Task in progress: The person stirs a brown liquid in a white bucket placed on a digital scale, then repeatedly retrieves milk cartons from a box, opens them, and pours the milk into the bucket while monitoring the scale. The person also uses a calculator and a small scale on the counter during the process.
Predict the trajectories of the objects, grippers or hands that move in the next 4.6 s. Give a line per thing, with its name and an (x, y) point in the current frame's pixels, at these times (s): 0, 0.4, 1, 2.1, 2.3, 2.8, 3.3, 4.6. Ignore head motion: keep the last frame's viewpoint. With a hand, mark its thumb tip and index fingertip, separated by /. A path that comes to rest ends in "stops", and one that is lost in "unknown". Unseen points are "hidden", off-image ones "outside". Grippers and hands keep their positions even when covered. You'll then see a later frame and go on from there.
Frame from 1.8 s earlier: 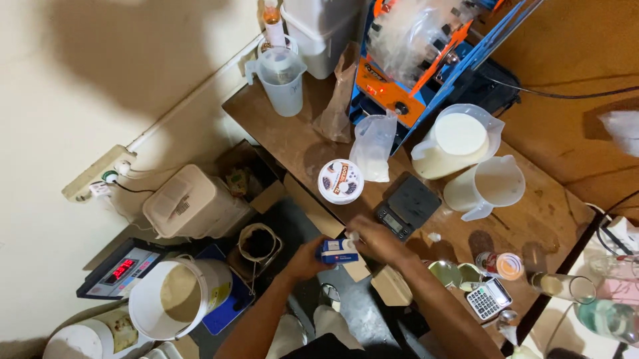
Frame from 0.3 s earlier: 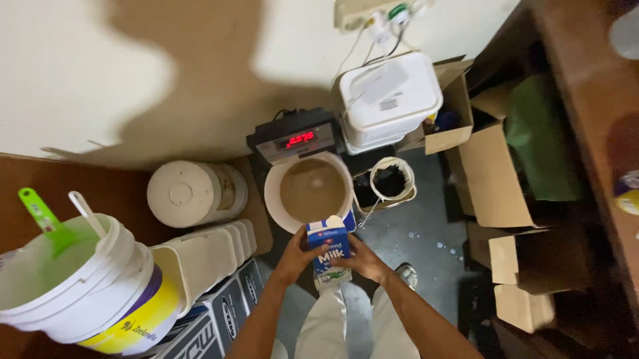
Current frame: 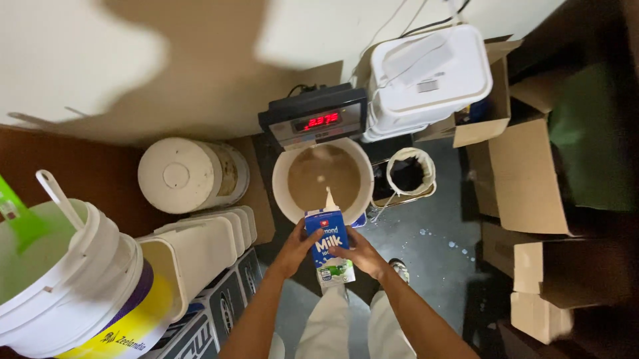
blue milk carton: (329, 247) (322, 245) (326, 232) (325, 241) (339, 235) (322, 216) (325, 220) (334, 206)
left hand: (321, 231)/(318, 217) (318, 235)/(317, 227) (322, 215)/(325, 223) (325, 228)/(321, 234) (340, 222)/(338, 225) (319, 209)/(319, 206) (321, 222)/(318, 223) (332, 220)/(322, 200)
right hand: (330, 250)/(333, 232) (323, 241)/(324, 233) (326, 222)/(327, 230) (326, 234)/(328, 241) (341, 229)/(341, 235) (329, 212)/(330, 214) (341, 208)/(335, 220) (340, 213)/(352, 196)

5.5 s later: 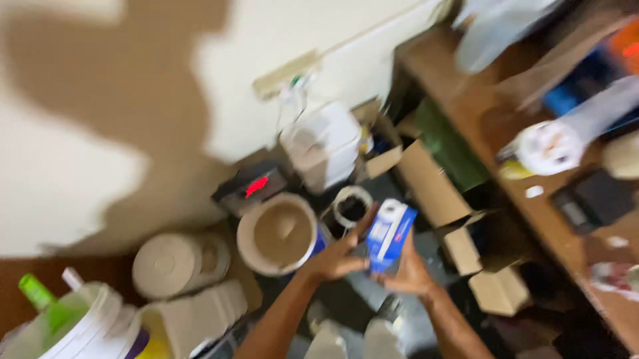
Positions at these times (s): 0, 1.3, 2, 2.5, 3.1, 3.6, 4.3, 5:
blue milk carton: (389, 235) outside (613, 201) (604, 181) (622, 140) (621, 118) (635, 115) (638, 117)
left hand: (373, 268)/(375, 210) outside outside outside outside/(609, 101) outside outside outside
right hand: (373, 283)/(394, 226) (624, 328)/outside (593, 214)/(607, 203) (564, 200)/(586, 195) (558, 167)/outside (574, 155)/outside (587, 150)/outside (615, 147)/outside

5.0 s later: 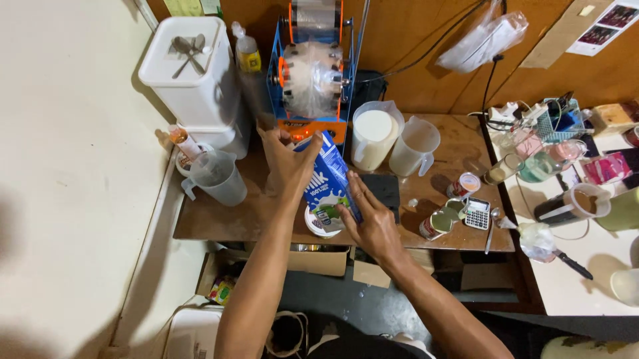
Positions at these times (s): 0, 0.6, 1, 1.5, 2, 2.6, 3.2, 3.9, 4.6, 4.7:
blue milk carton: (327, 182) (323, 181) (338, 194) (319, 224) (303, 229) (263, 198) (238, 188) (253, 183) (256, 212) (256, 212)
small white carton cap: hidden hidden hidden hidden (316, 221) (258, 200) (227, 191) (248, 186) (250, 215) (250, 215)
left hand: (320, 133)/(288, 136) (318, 145)/(285, 147) (347, 206)/(330, 183) (331, 236)/(307, 227) (315, 240)/(289, 232) (280, 209)/(260, 203) (255, 202)/(244, 201) (266, 199)/(250, 204) (359, 253)/(355, 249) (364, 264)/(361, 258)
right hand: (339, 208)/(350, 173) (336, 216)/(342, 181) (379, 207)/(377, 203) (354, 219)/(352, 211) (318, 235)/(306, 226) (276, 210)/(273, 191) (251, 201)/(244, 191) (257, 202)/(270, 189) (363, 249)/(364, 245) (366, 257)/(366, 254)

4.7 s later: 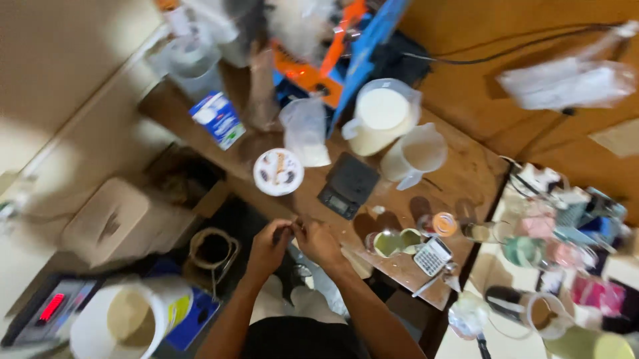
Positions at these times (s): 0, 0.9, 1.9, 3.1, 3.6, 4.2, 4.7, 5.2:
metal stirring utensil: hidden hidden (173, 319) hidden (179, 307) (171, 312) hidden hidden
left hand: (287, 230)/(289, 223) outside/(164, 358) outside outside stops
right hand: (294, 226)/(298, 223) (205, 314)/(215, 319) (177, 324)/(183, 321) (161, 326)/(166, 323) (178, 320)/(182, 317) (166, 330)/(171, 326) (164, 329)/(169, 325) (156, 328)/(162, 324)

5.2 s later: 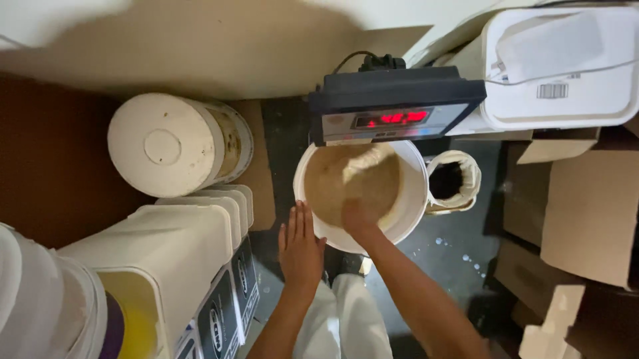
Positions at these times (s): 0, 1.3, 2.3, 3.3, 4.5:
right hand: (344, 211)/(347, 210) (353, 204)/(356, 203) (375, 205)/(378, 205) (356, 202)/(358, 201) (386, 247)/(381, 232)

